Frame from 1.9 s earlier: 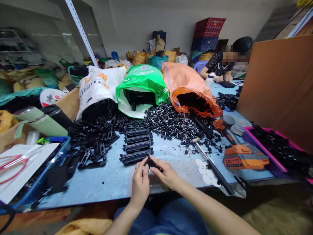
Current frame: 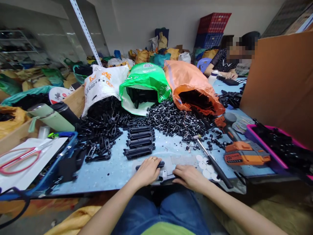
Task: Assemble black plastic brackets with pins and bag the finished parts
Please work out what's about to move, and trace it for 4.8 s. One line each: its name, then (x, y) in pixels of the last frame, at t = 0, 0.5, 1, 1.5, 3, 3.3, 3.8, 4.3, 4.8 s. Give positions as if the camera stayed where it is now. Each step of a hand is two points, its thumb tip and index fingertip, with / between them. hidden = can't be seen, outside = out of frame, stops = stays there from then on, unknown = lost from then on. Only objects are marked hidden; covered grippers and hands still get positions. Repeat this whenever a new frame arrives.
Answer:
black bracket base plate: (150, 166) (149, 169) (162, 166) (162, 166) (164, 166) (163, 167) (165, 172) (165, 169) (165, 169)
long black bracket arm: (169, 179) (173, 168) (184, 171) (188, 173) (178, 172) (176, 172) (179, 176) (178, 175) (181, 176)
left hand: (154, 168)/(157, 160) (160, 174)/(156, 164) (164, 135)/(162, 133) (152, 139)/(153, 137) (156, 176)/(156, 163) (170, 180)/(165, 166) (168, 180)/(165, 170) (171, 186)/(165, 170) (161, 184)/(159, 172)
right hand: (169, 180)/(170, 176) (165, 172)/(166, 168) (176, 173)/(176, 169) (173, 127)/(173, 128) (172, 176)/(167, 162) (172, 177)/(166, 165) (173, 179)/(166, 168) (175, 180)/(166, 169) (174, 183)/(180, 172)

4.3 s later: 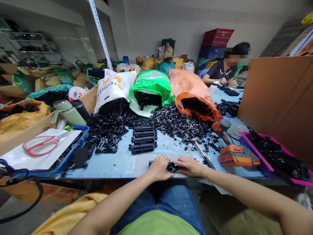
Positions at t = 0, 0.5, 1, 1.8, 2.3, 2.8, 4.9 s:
orange cordless drill: (231, 144) (231, 144) (231, 144) (230, 140) (230, 137) (146, 117) (154, 133)
row of assembled black brackets: (144, 140) (144, 140) (144, 140) (141, 144) (139, 148) stops
black bracket base plate: (165, 165) (164, 165) (160, 196) (137, 160) stops
left hand: (169, 177)/(165, 164) (161, 173)/(160, 164) (138, 205)/(154, 183) (147, 131)/(143, 127) (147, 139)/(141, 131) (148, 142)/(139, 132) (151, 143)/(147, 138)
right hand: (173, 172)/(166, 163) (172, 174)/(177, 167) (151, 175)/(145, 164) unknown

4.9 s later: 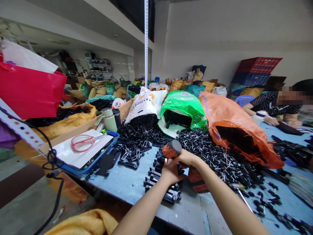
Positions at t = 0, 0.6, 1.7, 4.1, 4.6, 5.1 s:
orange cordless drill: (187, 164) (187, 167) (161, 168) (197, 158) (204, 172) (201, 187)
row of assembled black brackets: (162, 178) (163, 179) (157, 183) (166, 178) (162, 177) (160, 178)
left hand: (181, 177)/(176, 168) (181, 177)/(175, 167) (174, 191)/(165, 170) (168, 167)/(165, 156) (172, 195)/(166, 173) (168, 207)/(164, 181)
right hand: (168, 163)/(167, 162) (167, 164)/(166, 161) (159, 171)/(162, 170) (185, 165)/(184, 164) (188, 177)/(186, 175) (186, 191)/(185, 189)

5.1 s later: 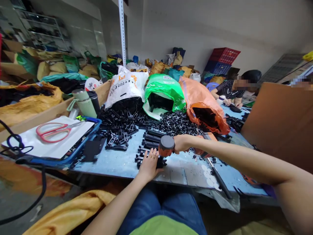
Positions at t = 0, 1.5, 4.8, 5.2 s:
orange cordless drill: (185, 145) (239, 157) hidden hidden
row of assembled black brackets: (151, 150) (159, 150) hidden hidden
left hand: (157, 169)/(153, 152) (141, 161)/(140, 159) (121, 133)/(120, 128) (120, 117)/(124, 115)
right hand: (171, 154)/(170, 154) (214, 134)/(220, 136) unknown

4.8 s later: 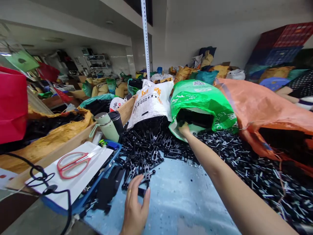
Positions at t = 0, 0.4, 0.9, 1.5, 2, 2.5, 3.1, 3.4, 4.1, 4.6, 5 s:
black bracket base plate: hidden (194, 130) outside outside outside outside outside outside outside outside outside
short black slotted link: hidden hidden (181, 169) outside outside hidden hidden hidden hidden outside outside
left hand: (140, 188)/(138, 175) (142, 146)/(147, 142) (178, 177)/(176, 168) outside outside outside outside outside outside (240, 204)/(239, 199) (229, 209)/(230, 207)

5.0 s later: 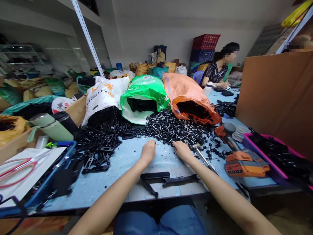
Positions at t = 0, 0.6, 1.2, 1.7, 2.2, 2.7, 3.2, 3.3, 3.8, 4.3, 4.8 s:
black bracket base plate: (156, 176) (155, 175) (155, 175) (156, 178) (159, 193) (149, 165) (140, 145) stops
long black bracket arm: (181, 180) (181, 180) (172, 183) (172, 181) (170, 199) hidden hidden hidden hidden hidden hidden
black bracket base plate: hidden hidden hidden hidden hidden hidden hidden hidden (145, 104) (155, 159) (157, 174)
short black slotted link: hidden hidden hidden hidden hidden hidden hidden hidden (117, 126) (142, 174) (143, 172)
left hand: (147, 145)/(150, 145) (129, 174)/(134, 176) (135, 178)/(139, 173) (160, 186)/(157, 174) (148, 186)/(144, 190) (135, 171)/(137, 157) (128, 133)/(125, 128) (119, 129)/(117, 126) (114, 126)/(112, 127) (135, 176)/(138, 174) (139, 172)/(141, 162)
right hand: (169, 147)/(167, 146) (163, 167)/(163, 168) (163, 177)/(158, 172) (165, 185)/(159, 173) (166, 199)/(172, 190) (137, 145)/(136, 145) (144, 111)/(143, 109) (143, 111)/(144, 110) (144, 110)/(143, 104) (154, 159)/(156, 151) (149, 168)/(145, 159)

